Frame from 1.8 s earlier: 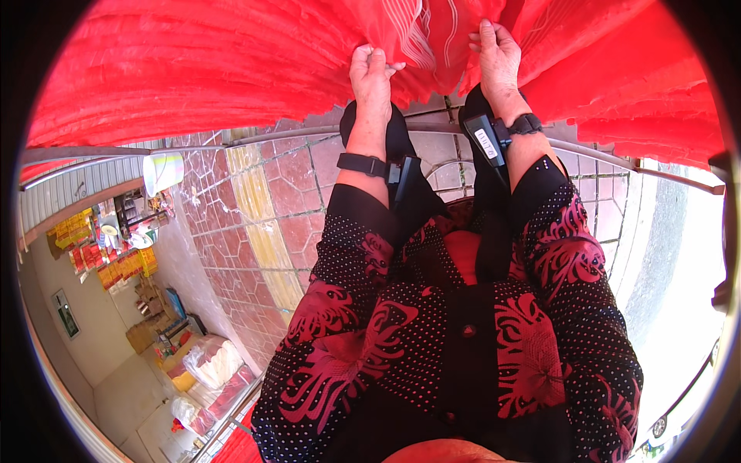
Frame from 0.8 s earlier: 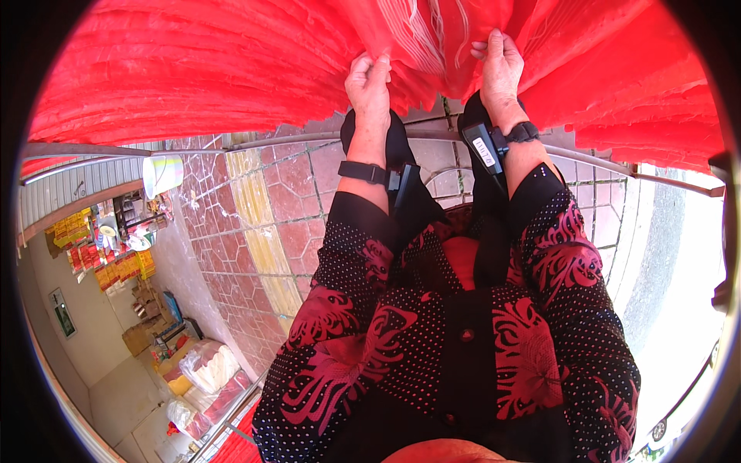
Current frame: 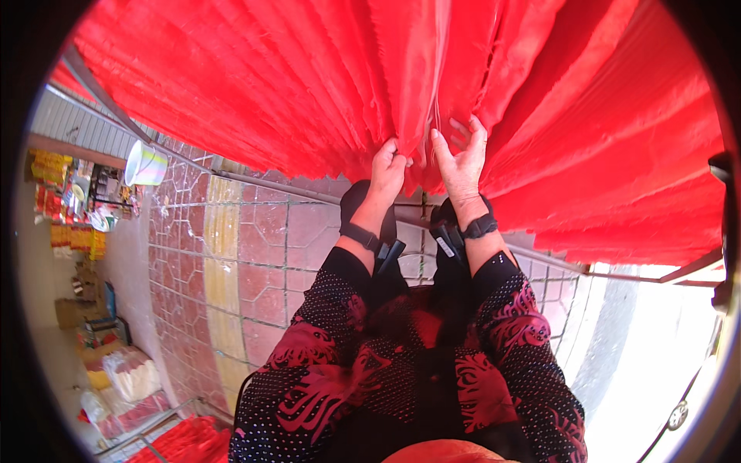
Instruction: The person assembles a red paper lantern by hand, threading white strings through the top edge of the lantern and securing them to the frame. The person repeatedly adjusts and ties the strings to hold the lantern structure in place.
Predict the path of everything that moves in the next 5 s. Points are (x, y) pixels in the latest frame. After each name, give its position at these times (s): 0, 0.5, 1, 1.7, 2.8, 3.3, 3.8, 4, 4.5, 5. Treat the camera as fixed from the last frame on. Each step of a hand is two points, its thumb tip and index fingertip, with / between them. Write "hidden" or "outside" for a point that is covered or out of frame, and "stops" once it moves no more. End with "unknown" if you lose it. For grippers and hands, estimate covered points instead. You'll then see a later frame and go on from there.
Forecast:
red pleated lantern fabric: (411, 75) (427, 64) (451, 46) (431, 68) (418, 81) (398, 83) (399, 82) (396, 84) (396, 78) (401, 72)
left hand: (402, 155)/(412, 144) (424, 149)/(416, 138) (431, 102)/(418, 92) (382, 100)/(390, 98) (377, 106)/(382, 102) (366, 106)/(373, 104) stops
right hand: (433, 134)/(468, 115) (451, 110)/(456, 105) (451, 116)/(453, 106) (466, 119)/(473, 114) (425, 109)/(429, 110) (430, 115)/(429, 114) (428, 122)/(427, 118) (423, 118)/(424, 112) (424, 113)/(424, 107) (421, 118)/(424, 102)

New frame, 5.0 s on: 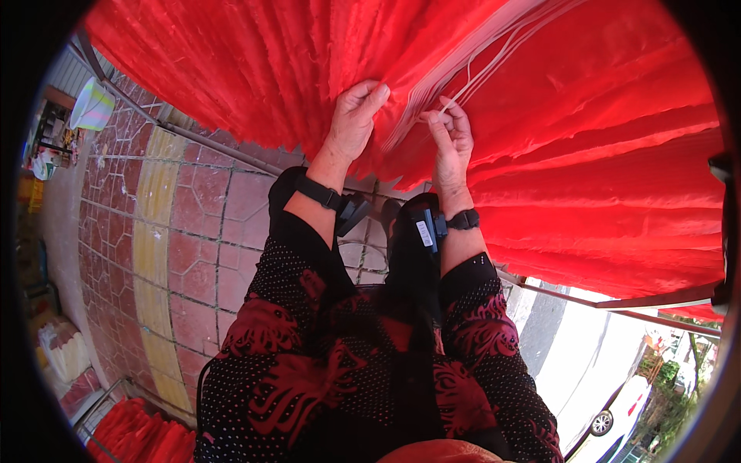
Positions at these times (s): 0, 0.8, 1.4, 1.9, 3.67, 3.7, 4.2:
red pleated lantern fabric: (428, 64) (439, 59) (443, 56) (439, 47) (441, 47) (445, 43) (483, 8)
bunch of white strings: (461, 69) (475, 68) (481, 66) (479, 55) (576, 15) stops
left hand: (381, 89)/(389, 88) (381, 90)/(389, 90) (382, 89)/(390, 91) (382, 89)/(391, 91) (388, 101)/(393, 103) (388, 102)/(393, 105) (477, 78)/(458, 42)
right hand: (431, 117)/(437, 101) (450, 110)/(458, 97) (473, 101)/(471, 88) (502, 75)/(504, 63) (463, 118)/(498, 92) (481, 111)/(529, 89) (476, 69)/(476, 57)

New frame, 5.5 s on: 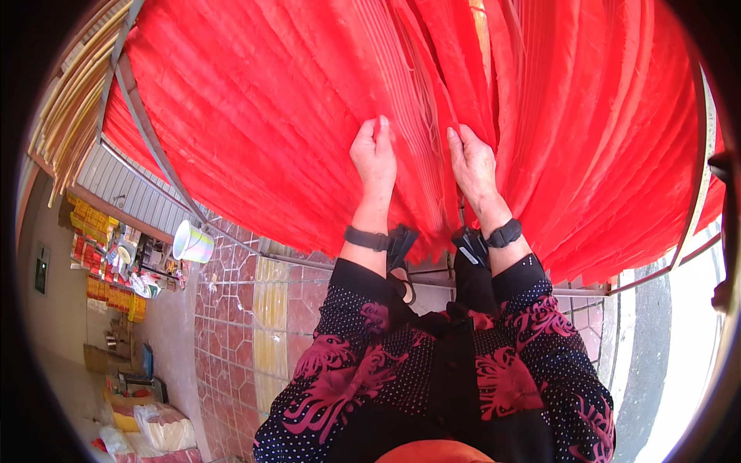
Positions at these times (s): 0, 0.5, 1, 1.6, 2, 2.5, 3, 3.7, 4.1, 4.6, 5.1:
red pleated lantern fabric: (417, 98) (419, 96) (414, 88) (423, 70) (395, 63) (403, 58) (411, 60) (385, 64) (378, 59) stops
bunch of white strings: (415, 98) (415, 98) (415, 98) (415, 98) (389, 69) (393, 64) (401, 66) (397, 63) (393, 51) (393, 51) (409, 54)
left hand: (382, 118)/(388, 125) (372, 125)/(383, 136) (384, 108)/(370, 108) (387, 73)/(382, 64) (384, 78)/(383, 70) (384, 79)/(384, 70) (383, 86)/(382, 78) (370, 117)/(373, 113) (369, 119)/(373, 116) (369, 121)/(371, 116) (369, 126)/(370, 119)
right hand: (450, 134)/(452, 130) (459, 128)/(460, 129) (449, 136)/(452, 135) (451, 130)/(455, 120) (404, 90)/(405, 69) (400, 82)/(401, 80) (413, 84)/(413, 83) (398, 83)/(396, 73) (410, 34)/(396, 36) (404, 47)/(390, 36) (425, 38)/(410, 27)

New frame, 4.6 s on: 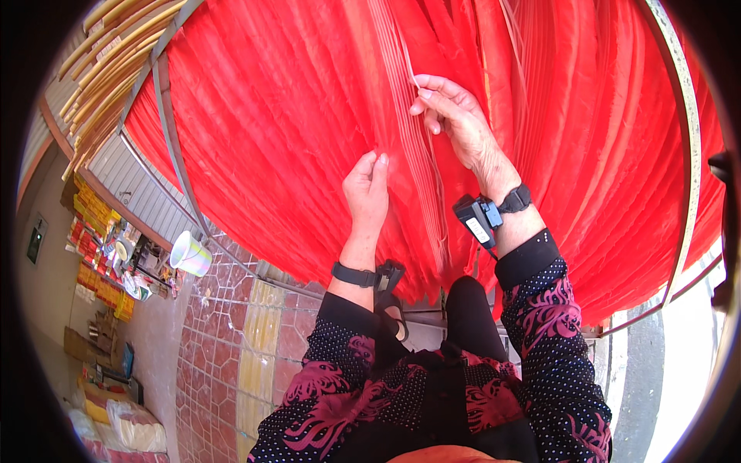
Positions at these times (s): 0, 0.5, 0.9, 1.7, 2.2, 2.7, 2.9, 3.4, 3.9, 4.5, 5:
red pleated lantern fabric: (399, 104) (397, 105) (397, 118) (412, 149) (412, 145) (407, 138) (412, 137) (442, 142) (446, 142) (430, 137) (430, 148)
bunch of white strings: (413, 95) (426, 99) (422, 117) (421, 160) (416, 156) (417, 134) stops
left hand: (384, 157)/(386, 152) (384, 162)/(385, 155) (397, 178)/(396, 171) (378, 178)/(379, 172) (381, 180)/(382, 173) (415, 185)/(414, 177) (421, 187)/(419, 178) (400, 175)/(394, 176) (401, 189)/(399, 185) (451, 194)/(449, 184) (422, 179)/(417, 173)
right hand: (424, 92)/(412, 81) (442, 86)/(430, 74) (426, 141)/(428, 117) (438, 172)/(436, 162) (421, 165)/(418, 152) (409, 170)/(414, 154) (422, 164)/(426, 157) (465, 152)/(462, 149) (473, 153)/(477, 142) (453, 165)/(452, 164) (460, 162)/(453, 163)

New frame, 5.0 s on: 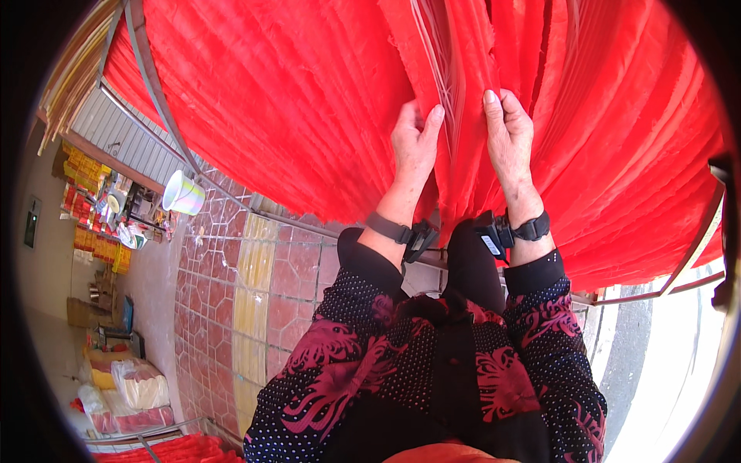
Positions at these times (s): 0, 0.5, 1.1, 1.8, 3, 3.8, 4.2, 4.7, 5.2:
red pleated lantern fabric: (452, 75) (454, 85) (451, 91) (440, 96) (455, 147) (456, 161) (460, 160) (458, 165) (463, 167)
left hand: (439, 109)/(432, 101) (398, 118)/(407, 132) (389, 123)/(398, 131) (398, 128)/(399, 136) (439, 192)/(437, 191) (428, 190)/(428, 189) (439, 198)/(435, 198) (425, 198)/(427, 200) (416, 200)/(419, 208)
right hand: (488, 95)/(478, 95) (505, 91)/(498, 92) (493, 95)/(501, 87) (469, 130)/(477, 128) (449, 189)/(451, 187) (457, 188)/(452, 196) (455, 190)/(451, 199) (462, 193)/(460, 205) (470, 195)/(464, 205)

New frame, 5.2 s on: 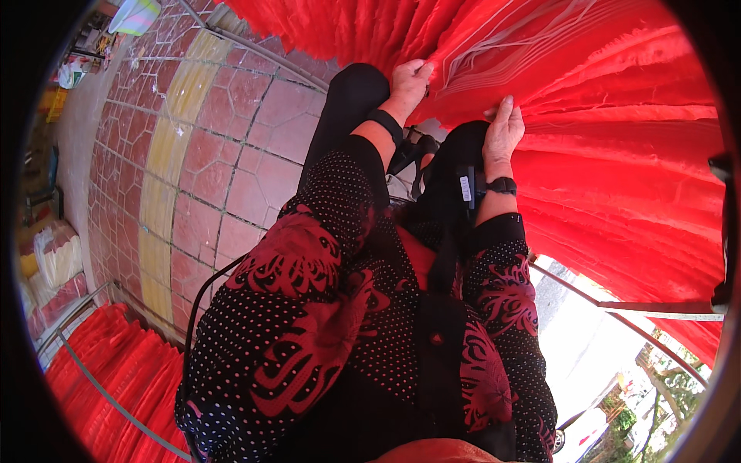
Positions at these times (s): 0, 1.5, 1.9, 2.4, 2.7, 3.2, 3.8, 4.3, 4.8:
red pleated lantern fabric: (515, 64) (511, 65) (513, 65) (532, 66) (530, 68) (523, 65) (524, 57) (530, 54) (530, 53)
bunch of white strings: (498, 56) (498, 56) (498, 56) (498, 56) (498, 56) (498, 56) (502, 46) (505, 38) (511, 28)
left hand: (431, 64)/(430, 74) (430, 73)/(428, 73) (453, 77)/(451, 72) (492, 78)/(493, 72) (493, 79)/(491, 72) (488, 76)/(488, 71) (486, 73)/(486, 68) (488, 74)/(487, 69) (494, 74)/(495, 64)
right hand: (511, 97)/(494, 101) (499, 97)/(491, 106) (495, 99)/(488, 101) (491, 100)/(484, 98) (493, 100)/(486, 99) (491, 97)/(484, 96) (487, 82)/(491, 85) (521, 69)/(515, 75) (515, 70)/(513, 71)

